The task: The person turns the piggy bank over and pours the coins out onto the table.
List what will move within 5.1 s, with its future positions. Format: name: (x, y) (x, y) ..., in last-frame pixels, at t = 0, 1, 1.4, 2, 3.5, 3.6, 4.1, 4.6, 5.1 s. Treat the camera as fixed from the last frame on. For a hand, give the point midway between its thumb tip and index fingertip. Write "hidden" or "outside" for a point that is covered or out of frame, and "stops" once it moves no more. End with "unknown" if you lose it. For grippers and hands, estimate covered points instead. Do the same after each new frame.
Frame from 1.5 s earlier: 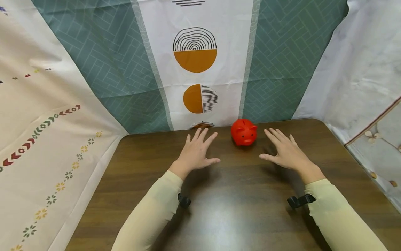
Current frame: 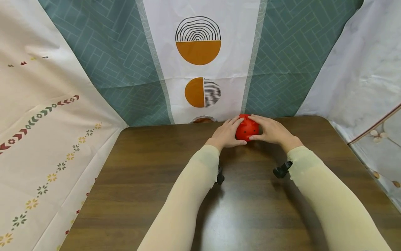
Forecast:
red piggy bank: (247, 128) (244, 130) (237, 132) (227, 137) (221, 156) (221, 156) (223, 161) stops
left hand: (244, 131) (240, 132) (233, 135) (223, 139) (216, 158) (216, 159) (217, 164) stops
right hand: (248, 128) (243, 131) (237, 133) (227, 137) (221, 157) (222, 158) (224, 163) stops

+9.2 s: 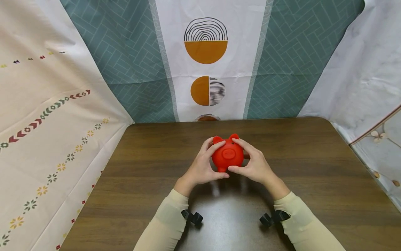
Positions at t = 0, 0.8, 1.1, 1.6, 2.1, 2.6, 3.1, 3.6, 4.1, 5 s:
black round plug: hidden hidden (227, 169) (228, 168) (227, 166) (229, 164) (228, 163) (224, 158) (226, 159) (230, 156)
left hand: (226, 159) (223, 155) (222, 153) (222, 152) (224, 154) (226, 155) (224, 153) (218, 148) (220, 148) (224, 157)

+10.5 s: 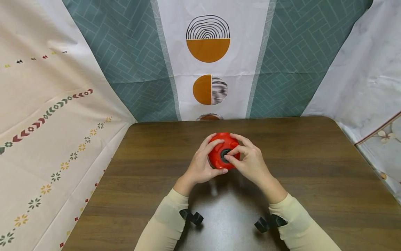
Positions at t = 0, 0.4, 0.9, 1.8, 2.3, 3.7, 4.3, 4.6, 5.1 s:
black round plug: (227, 156) (227, 155) (227, 155) (227, 154) (227, 153) (227, 153) (227, 154) (227, 154) (234, 152)

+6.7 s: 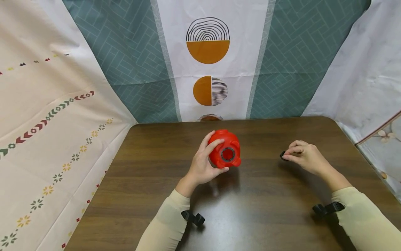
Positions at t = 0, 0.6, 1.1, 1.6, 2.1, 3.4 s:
black round plug: (284, 156) (291, 156) (292, 158) stops
right hand: (283, 158) (290, 157) (290, 159) (290, 159) (289, 158) (241, 148)

